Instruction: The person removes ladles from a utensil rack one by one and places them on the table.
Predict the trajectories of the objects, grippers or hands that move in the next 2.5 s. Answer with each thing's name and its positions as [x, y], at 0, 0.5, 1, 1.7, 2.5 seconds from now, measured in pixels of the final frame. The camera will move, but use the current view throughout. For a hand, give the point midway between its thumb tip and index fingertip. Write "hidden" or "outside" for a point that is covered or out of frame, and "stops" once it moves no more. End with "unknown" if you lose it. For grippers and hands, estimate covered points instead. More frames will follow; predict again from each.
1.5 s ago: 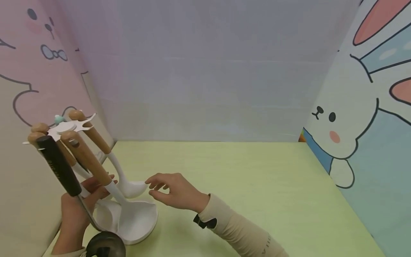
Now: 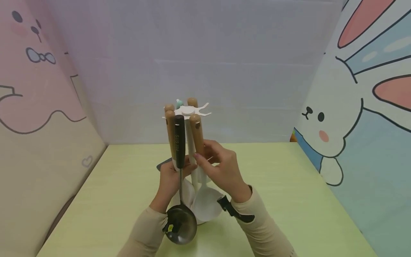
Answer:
white utensil rack: [193, 164] [212, 163] [217, 163] stops
large white ladle with wooden handle: [202, 166] [222, 166] [227, 166] [227, 163] [237, 167]
white ladle with wooden handle: [193, 104] [217, 102] [223, 103] [224, 102] [224, 144]
dark ladle with mint handle: [179, 105] [204, 104] [210, 103] stops
steel ladle with black handle: [181, 176] [200, 174] [205, 173] stops
white ladle with wooden handle: [170, 108] [193, 107] [200, 106] stops
white ladle with wooden handle: [173, 157] [195, 156] [199, 156] stops
left hand: [193, 162] [211, 163] [217, 162] [217, 164] [213, 161]
right hand: [195, 151] [216, 150] [221, 150] [221, 147] [229, 151]

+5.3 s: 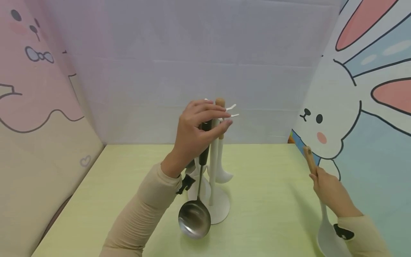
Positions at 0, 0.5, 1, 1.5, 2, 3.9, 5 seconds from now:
large white ladle with wooden handle: [322, 198] [323, 200] [323, 199] [320, 199] [317, 198] hidden [314, 202]
white ladle with wooden handle: [221, 145] [221, 145] [222, 145] [226, 147] [228, 149] [233, 156] [234, 156]
dark ladle with mint handle: hidden hidden hidden hidden [211, 129] [220, 140] [221, 139]
steel ladle with black handle: [201, 173] [201, 173] [202, 173] [200, 173] [197, 172] [189, 165] [190, 165]
white ladle with wooden handle: [196, 162] [196, 162] [198, 163] [204, 181] [200, 174] [199, 156] [200, 156]
left hand: [228, 121] [226, 122] [227, 123] [225, 125] [221, 127] [210, 130] [211, 122]

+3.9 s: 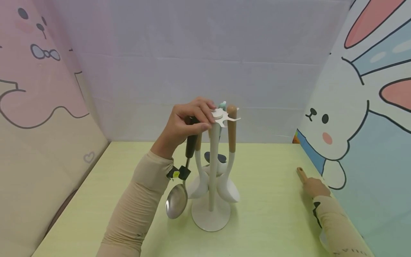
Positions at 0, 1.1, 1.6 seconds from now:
left hand: [209, 129] [211, 121] [209, 111]

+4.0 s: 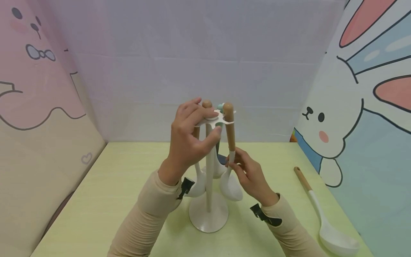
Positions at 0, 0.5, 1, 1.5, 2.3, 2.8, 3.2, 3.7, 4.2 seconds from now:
white utensil rack: [210, 168] [208, 168] [207, 168] [207, 168] [204, 169] [203, 168] stops
white ladle with wooden handle: [232, 155] [234, 156] [236, 158] [243, 157] [257, 159] [270, 159] [276, 162] [283, 167] [288, 176]
dark ladle with mint handle: [218, 146] [220, 144] [221, 145] [222, 145] [224, 147] [224, 148] [224, 150] stops
steel ladle with black handle: hidden [180, 173] [180, 169] [180, 168] [181, 162] [182, 154] [182, 151] stops
white ladle with wooden handle: [216, 158] [215, 150] [216, 146] [217, 146] [219, 148] [220, 149] stops
white ladle with wooden handle: [198, 167] [197, 163] [197, 159] [197, 157] [197, 152] [197, 151] [195, 151] [195, 151] [205, 180]
left hand: [215, 121] [212, 122] [208, 121] [207, 121] [199, 121] [198, 121] [193, 121] stops
right hand: [228, 158] [230, 159] [232, 161] [238, 161] [253, 163] [266, 162] [272, 165] [280, 169] [284, 178]

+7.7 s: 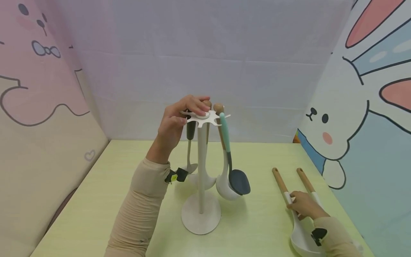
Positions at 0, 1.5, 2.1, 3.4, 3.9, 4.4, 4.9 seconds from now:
dark ladle with mint handle: [229, 154] [228, 154] [227, 156] [236, 153] [241, 152] [247, 152] [251, 157]
steel ladle with black handle: [189, 145] [191, 133] [191, 133] [191, 133] [190, 132] [189, 133] [190, 129]
white ladle with wooden handle: [207, 148] [205, 158] [205, 158] [205, 158] [203, 155] [203, 151] [203, 149]
left hand: [193, 120] [215, 121] [215, 122] [214, 122] [210, 122] [204, 125] [200, 124]
right hand: [288, 203] [233, 166] [226, 168] [233, 167] [238, 168] [243, 169] [248, 174]

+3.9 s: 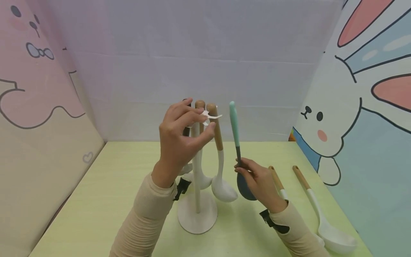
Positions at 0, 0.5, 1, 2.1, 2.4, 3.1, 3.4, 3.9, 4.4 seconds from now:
white utensil rack: [197, 168] [195, 168] [192, 167] [190, 167] stops
dark ladle with mint handle: [238, 151] [243, 151] [248, 156] [253, 173] [254, 181] [257, 194] [259, 198] [259, 199] [259, 201]
steel ladle with black handle: [186, 132] [186, 133] [187, 130] [193, 138] stops
white ladle with wooden handle: [221, 154] [219, 157] [218, 160] [215, 163] stops
left hand: [207, 122] [200, 125] [197, 124] [190, 124] stops
right hand: [235, 167] [240, 168] [245, 173] [252, 188] [253, 194] [256, 205] [258, 207] [259, 209] [259, 212]

